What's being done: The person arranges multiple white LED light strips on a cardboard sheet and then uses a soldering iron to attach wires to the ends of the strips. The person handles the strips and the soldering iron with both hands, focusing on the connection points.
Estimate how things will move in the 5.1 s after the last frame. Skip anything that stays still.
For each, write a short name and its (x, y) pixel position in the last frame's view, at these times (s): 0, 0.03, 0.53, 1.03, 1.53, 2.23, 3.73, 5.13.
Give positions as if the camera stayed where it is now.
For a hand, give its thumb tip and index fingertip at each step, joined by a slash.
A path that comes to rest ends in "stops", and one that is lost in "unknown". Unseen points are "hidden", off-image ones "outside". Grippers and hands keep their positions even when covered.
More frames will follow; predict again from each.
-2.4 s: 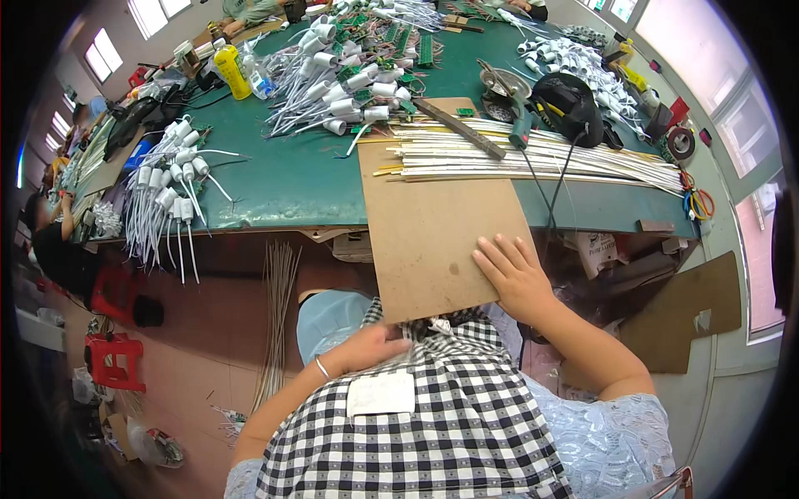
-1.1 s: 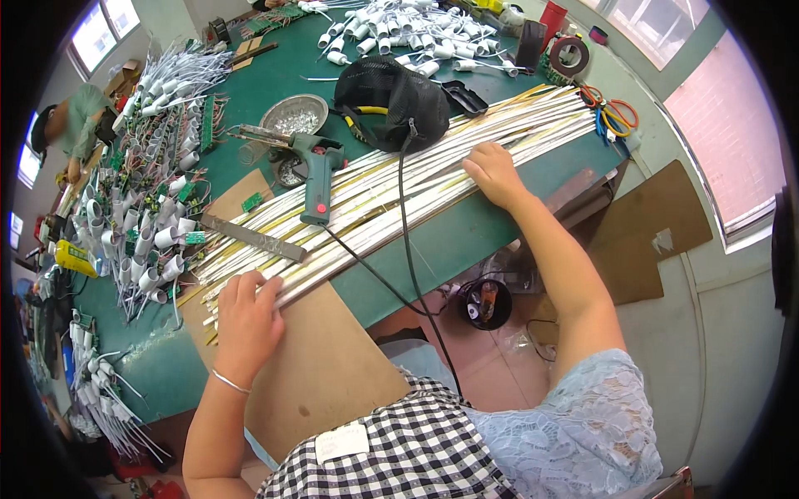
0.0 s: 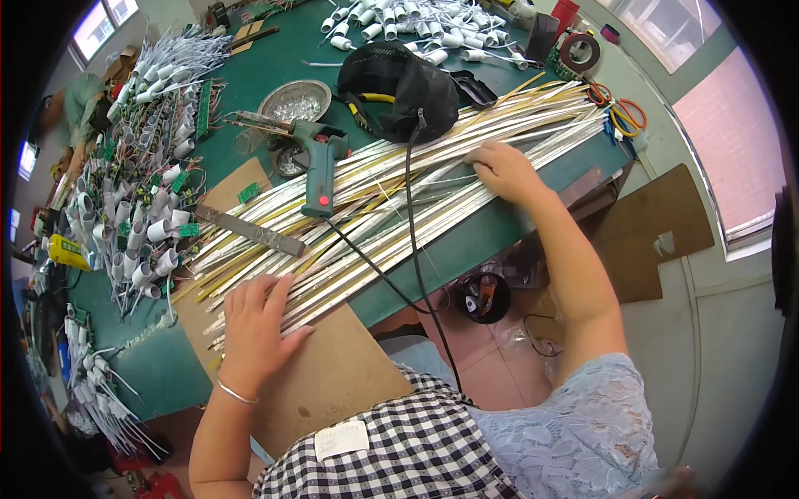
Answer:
bunch of white LED strips: (406, 237) (405, 236) (400, 247) (405, 254) (398, 261) (391, 266) (418, 229) (443, 208)
flat metal file: (250, 231) (250, 231) (250, 231) (251, 230) (256, 219) (249, 211) stops
left hand: (305, 334)/(286, 277) (306, 334)/(289, 276) (319, 328)/(308, 285) (242, 262)/(253, 233) (240, 237)/(254, 220) (235, 216)/(252, 202) (341, 327)/(303, 267) (337, 327)/(301, 258)
right hand: (475, 167)/(471, 163) (476, 166)/(470, 161) (431, 190)/(433, 182) (431, 194)/(442, 192) (432, 204)/(441, 201) (445, 220)/(432, 216) (420, 185)/(412, 170) (446, 166)/(455, 149)

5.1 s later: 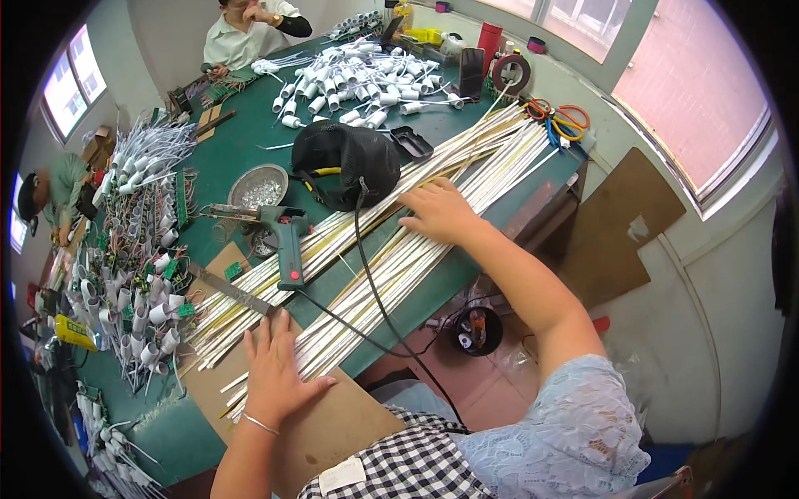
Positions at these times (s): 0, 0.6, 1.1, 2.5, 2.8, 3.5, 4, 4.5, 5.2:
bunch of white LED strips: (402, 262) (407, 263) (411, 259) (402, 282) (413, 265) (403, 306) (378, 315) (374, 328) (376, 334)
single white LED strip: hidden hidden hidden (365, 235) (365, 235) (365, 235) (365, 235) (365, 235) (372, 256)
left hand: (331, 383)/(288, 327) (330, 382)/(292, 336) (331, 383)/(292, 335) (312, 385)/(308, 354) (308, 382)/(310, 345) (321, 401)/(316, 349) (204, 429)/(179, 403) (210, 434)/(213, 403) (213, 449)/(207, 420)
right hand: (401, 222)/(407, 204) (434, 188)/(439, 187) (447, 182)/(460, 186) (498, 202)/(478, 186) (502, 198)/(484, 189) (514, 201)/(491, 187) (375, 354)/(316, 351) (377, 348)/(324, 341) (296, 337)/(295, 332)

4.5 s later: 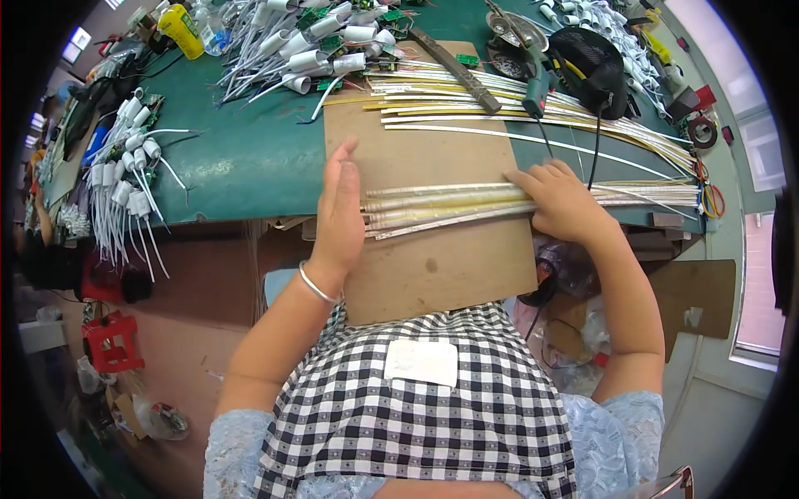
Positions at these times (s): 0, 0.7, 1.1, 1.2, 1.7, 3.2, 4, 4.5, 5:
bunch of white LED strips: (549, 197) (548, 203) (553, 198) (532, 204) (540, 209) (520, 226) (527, 219) stops
single white LED strip: (543, 140) (533, 153) (536, 178) (535, 183) hidden hidden hidden hidden hidden
left hand: (339, 170)/(354, 147) (312, 193)/(320, 162) (336, 196)/(336, 164) (346, 193)/(347, 160) (295, 243)/(296, 214) (276, 267)/(286, 218) (337, 220)/(349, 169) (287, 219)/(313, 170) (335, 276)/(331, 244)
right hand: (544, 214)/(511, 173) (476, 153)/(476, 149) (470, 208)/(468, 173) (468, 220)/(468, 172) (467, 221)/(470, 174) (454, 260)/(440, 206) (466, 266)/(483, 205) (492, 253)/(514, 196) unknown

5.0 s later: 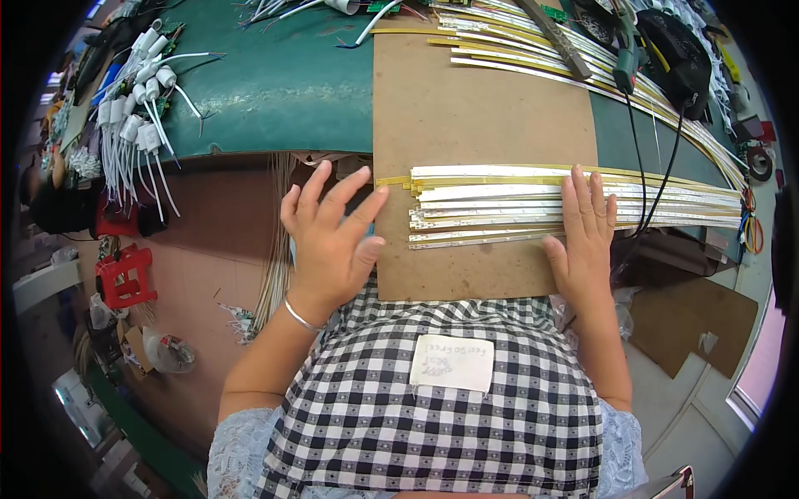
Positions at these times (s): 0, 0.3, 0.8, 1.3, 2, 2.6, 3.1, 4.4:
left hand: (377, 231)/(374, 189) (390, 236)/(383, 182) (410, 245)/(404, 180) (430, 278)/(433, 205) (407, 250)/(411, 238) (410, 243)/(413, 237) (414, 244)/(415, 240) (420, 250)/(419, 242)

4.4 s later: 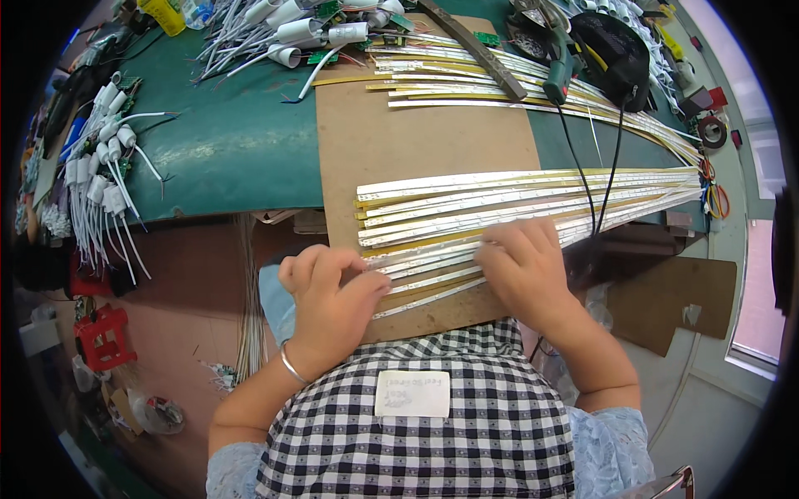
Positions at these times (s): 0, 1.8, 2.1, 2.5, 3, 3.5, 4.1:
left hand: (380, 291)/(378, 283) (410, 336)/(415, 266) (411, 312)/(402, 252) (382, 282)/(386, 272) (380, 273)/(379, 264) stops
right hand: (489, 267)/(484, 255) (493, 285)/(519, 223) (478, 298)/(483, 248) (487, 274)/(483, 258) (482, 254)/(481, 247) (490, 264)/(485, 254) (487, 262)/(487, 254)

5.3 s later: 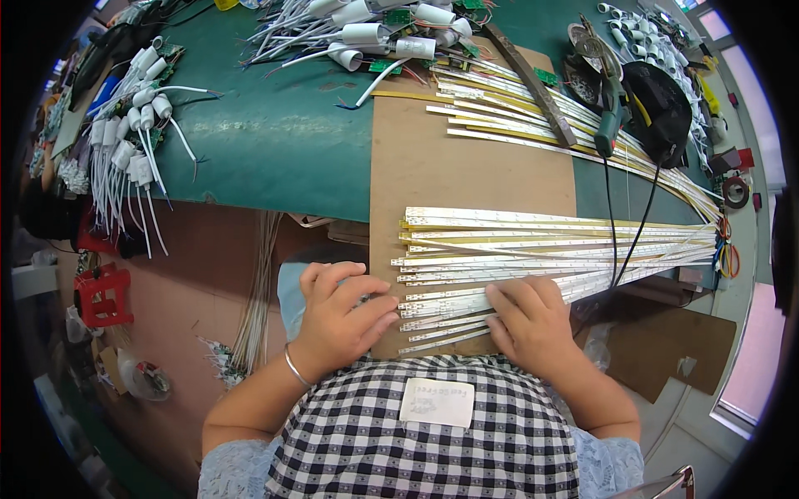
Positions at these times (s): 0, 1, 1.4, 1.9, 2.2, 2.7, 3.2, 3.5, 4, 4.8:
left hand: (387, 315)/(389, 305) (394, 298)/(397, 290) (394, 291)/(400, 280) (396, 292)/(403, 286) (398, 293)/(403, 287) (410, 342)/(428, 298) (417, 342)/(423, 279) (422, 316)/(419, 242) (410, 337)/(419, 268) (394, 346)/(405, 289)
right hand: (494, 321)/(491, 291) (477, 313)/(477, 280) (472, 320)/(474, 292) (473, 318)/(474, 291) (473, 320)/(475, 290) (465, 335)/(477, 289) (473, 326)/(483, 259) (470, 313)/(482, 246) (468, 330)/(477, 265) (448, 351)/(443, 296)

